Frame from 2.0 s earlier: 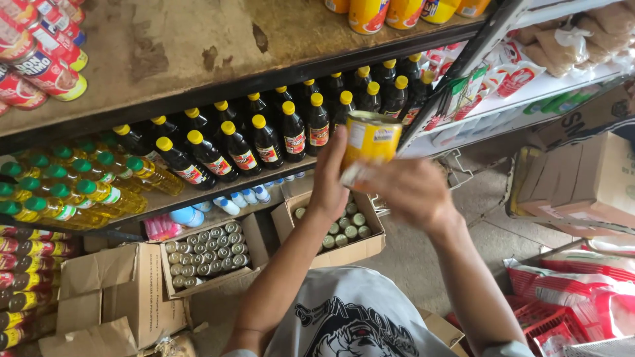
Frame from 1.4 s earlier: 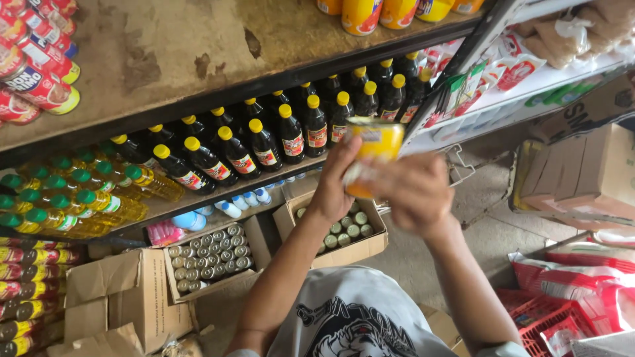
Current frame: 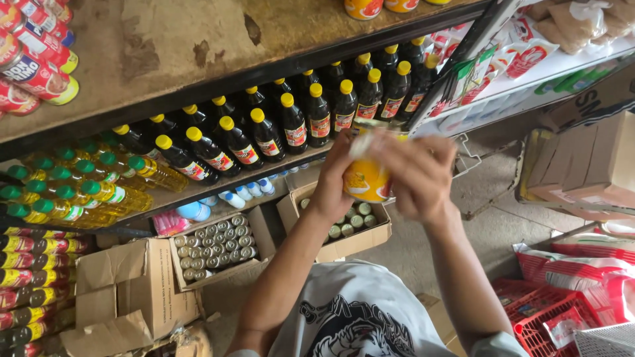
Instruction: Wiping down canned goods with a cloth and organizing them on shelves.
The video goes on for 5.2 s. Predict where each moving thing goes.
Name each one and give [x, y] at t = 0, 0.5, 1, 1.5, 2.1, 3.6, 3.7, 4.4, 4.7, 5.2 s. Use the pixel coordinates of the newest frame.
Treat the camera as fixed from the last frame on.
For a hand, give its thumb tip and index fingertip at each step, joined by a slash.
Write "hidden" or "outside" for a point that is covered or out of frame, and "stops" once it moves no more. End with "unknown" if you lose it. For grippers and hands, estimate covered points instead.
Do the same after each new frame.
yellow Argentina can: [368, 169] [363, 163] [355, 159] [361, 175] [366, 171] [374, 144] [372, 143] [370, 146] [366, 134] [374, 147]
white wiping cloth: [361, 145] [366, 125] [347, 180] [386, 170] [382, 157] [377, 148] [373, 158] [378, 133] [364, 153] [377, 136]
left hand: [354, 149]/[363, 137] [344, 135]/[371, 126] [334, 134]/[367, 133] [379, 229]/[379, 145] [393, 202]/[377, 136] [400, 162]/[381, 111] [393, 156]/[375, 109] [395, 157]/[379, 113] [381, 142]/[369, 100] [392, 159]/[387, 112]
right hand: [397, 173]/[372, 152] [383, 185]/[374, 126] [379, 243]/[352, 189] [404, 176]/[392, 169] [396, 159]/[392, 161] [391, 139]/[392, 144] [384, 154]/[382, 150] [387, 134]/[384, 133] [375, 157]/[369, 149] [390, 140]/[376, 137]

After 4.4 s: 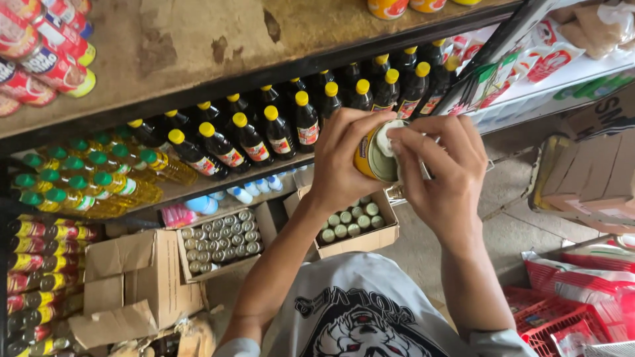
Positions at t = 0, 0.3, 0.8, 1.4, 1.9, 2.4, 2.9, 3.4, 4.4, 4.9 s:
yellow Argentina can: [380, 151] [376, 138] [383, 151] [366, 135] [374, 148] [381, 149] [384, 145] [363, 123] [363, 131] [346, 119]
white wiping cloth: [389, 138] [374, 158] [387, 140] [379, 158] [388, 146] [375, 152] [382, 163] [393, 137] [397, 130] [354, 135]
left hand: [405, 162]/[391, 117] [392, 147]/[381, 103] [401, 163]/[399, 115] [388, 151]/[368, 99] [396, 168]/[381, 111] [406, 171]/[390, 117] [407, 161]/[394, 109] [357, 115]/[386, 115] [345, 113]/[381, 117] [317, 103]/[362, 105]
right hand: [398, 140]/[396, 138] [385, 162]/[379, 154] [401, 145]/[387, 141] [395, 164]/[380, 162] [403, 151]/[392, 152] [389, 156]/[373, 162] [398, 169]/[385, 177] [394, 151]/[387, 155] [408, 128]/[391, 130] [368, 129]/[354, 137]

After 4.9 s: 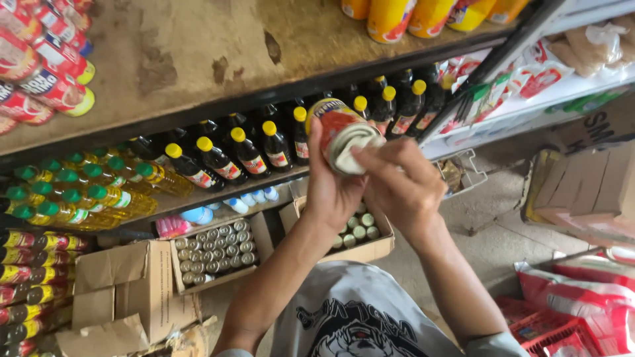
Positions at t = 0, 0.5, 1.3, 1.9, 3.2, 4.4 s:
yellow Argentina can: [342, 135] [305, 86] [307, 10] outside hidden hidden
white wiping cloth: [352, 157] [289, 126] [309, 62] [314, 60] [379, 167] [360, 219]
left hand: [314, 120]/[358, 122] [279, 70]/[327, 75] [324, 37]/[283, 4] [307, 39]/[305, 20] [374, 172]/[371, 165] [358, 223]/[361, 210]
right hand: [366, 151]/[353, 159] [301, 132]/[290, 133] [314, 65]/[311, 59] [316, 63]/[316, 54] [372, 182]/[374, 155] [359, 222]/[361, 214]

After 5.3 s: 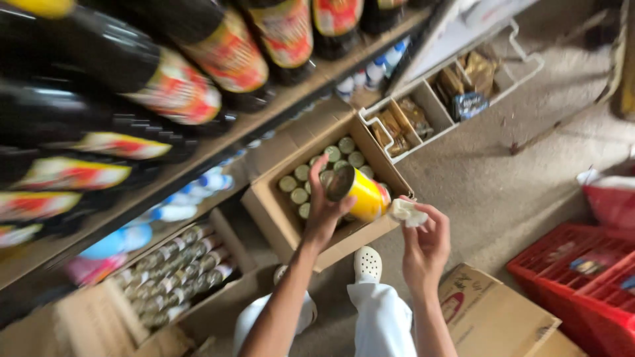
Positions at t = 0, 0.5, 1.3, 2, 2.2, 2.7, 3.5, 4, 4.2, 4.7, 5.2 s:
white wiping cloth: [407, 212] outside hidden hidden hidden hidden hidden hidden hidden hidden hidden
yellow Argentina can: [359, 193] [356, 251] hidden hidden hidden hidden hidden hidden hidden hidden hidden
left hand: [350, 202]/[325, 157] [250, 220]/[326, 206] unknown
right hand: [407, 220]/[416, 208] outside unknown

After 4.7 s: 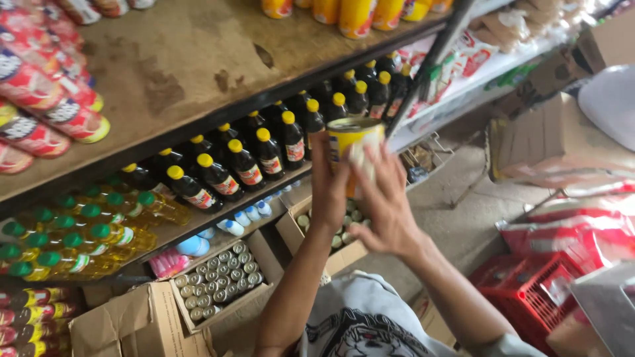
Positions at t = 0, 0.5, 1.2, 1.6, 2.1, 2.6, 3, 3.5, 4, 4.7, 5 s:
white wiping cloth: [365, 154] [375, 139] [405, 136] [426, 138] [390, 156] [362, 168] [356, 145] [354, 128] [338, 175] [339, 169] [346, 139]
yellow Argentina can: [355, 151] [356, 155] [381, 167] [394, 175] [375, 147] [359, 154] [353, 153] [342, 162] [341, 152] [346, 150] [343, 172]
left hand: [350, 152]/[339, 133] [358, 149]/[359, 129] [378, 153]/[382, 141] [397, 160]/[404, 142] [375, 144]/[368, 125] [340, 148]/[355, 136] [345, 150]/[339, 128] [338, 147]/[346, 131] [323, 142]/[343, 125] [326, 145]/[344, 139] [331, 149]/[354, 138]
right hand: [345, 237]/[354, 163] [362, 222]/[363, 155] [382, 211]/[391, 155] [402, 215]/[415, 151] [364, 233]/[376, 170] [360, 241]/[353, 180] [354, 225]/[346, 162] [360, 200]/[344, 138] [344, 243]/[329, 194] [349, 235]/[334, 187] [352, 220]/[332, 156]

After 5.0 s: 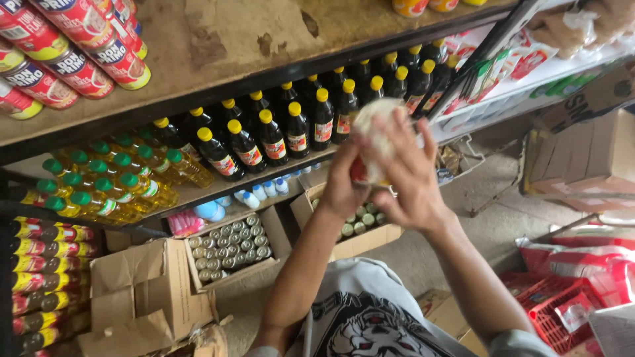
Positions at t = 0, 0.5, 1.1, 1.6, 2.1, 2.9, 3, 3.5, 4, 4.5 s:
white wiping cloth: [378, 124] [356, 162] [368, 154] [386, 122] [397, 124] [369, 145] [363, 157] [366, 170] [372, 168] [385, 176]
yellow Argentina can: [369, 159] [364, 139] [368, 137] [368, 154] [369, 151] [347, 152] [341, 148] [357, 149] [387, 154] [375, 154]
left hand: [361, 133]/[386, 125] [345, 136]/[358, 123] [350, 136]/[367, 125] [350, 134]/[376, 120] [373, 146]/[381, 124] [374, 157]/[349, 119] [366, 156]/[335, 117] [378, 162]/[352, 119] [398, 168]/[377, 129] [393, 160]/[373, 125]
right hand: [372, 206]/[361, 139] [363, 226]/[349, 178] [366, 226]/[359, 172] [388, 200]/[375, 131] [386, 196]/[394, 128] [366, 227]/[357, 153] [363, 233]/[355, 167] [375, 253]/[363, 178] [364, 234]/[364, 165] [375, 232]/[376, 169]

